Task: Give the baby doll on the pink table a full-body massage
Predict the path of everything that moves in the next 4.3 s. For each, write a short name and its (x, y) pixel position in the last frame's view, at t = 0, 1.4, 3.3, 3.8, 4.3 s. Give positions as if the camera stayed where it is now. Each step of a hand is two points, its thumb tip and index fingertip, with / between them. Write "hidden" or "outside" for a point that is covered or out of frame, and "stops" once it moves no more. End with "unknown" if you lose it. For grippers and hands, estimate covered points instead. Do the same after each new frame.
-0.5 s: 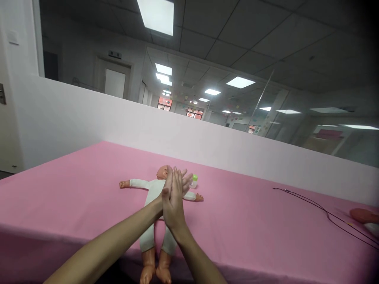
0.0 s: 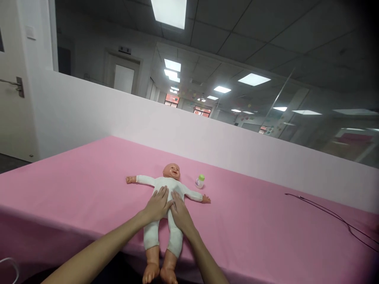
baby doll in white onesie: (166, 202) (166, 202) (166, 202) (167, 200) (171, 194)
left hand: (172, 199)/(170, 190) (175, 197)/(173, 191) (154, 257)/(163, 251) unknown
right hand: (171, 201)/(171, 191) (165, 201)/(165, 190) (202, 198)/(207, 199) (203, 195)/(207, 197) (188, 178)/(187, 184)

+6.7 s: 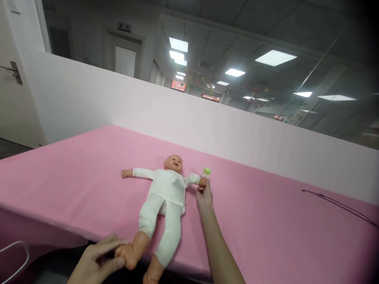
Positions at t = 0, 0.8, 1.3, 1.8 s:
left hand: (128, 253)/(132, 246) (126, 254)/(131, 249) (162, 188)/(163, 186) unknown
right hand: (205, 175)/(204, 179) (207, 177)/(206, 181) (185, 178)/(183, 184) (206, 176)/(204, 180)

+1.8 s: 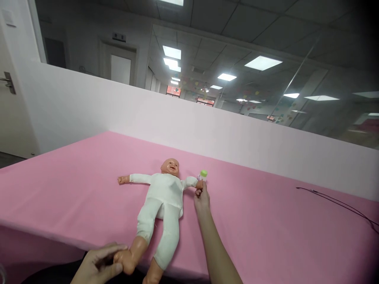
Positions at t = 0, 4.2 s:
right hand: (202, 178)/(200, 182) (202, 242)/(192, 223)

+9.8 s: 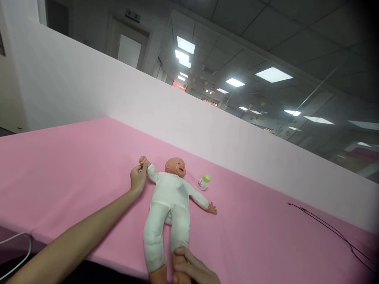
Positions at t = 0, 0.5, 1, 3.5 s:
left hand: (148, 162)/(144, 174) (167, 180)/(165, 181) (162, 175)/(157, 181) (159, 173)/(156, 162)

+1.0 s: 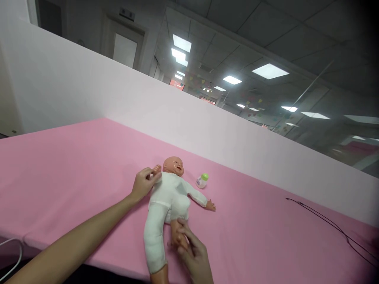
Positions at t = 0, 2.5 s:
left hand: (159, 174)/(154, 181) (156, 172)/(153, 162)
right hand: (179, 250)/(175, 233) (214, 233)/(202, 224)

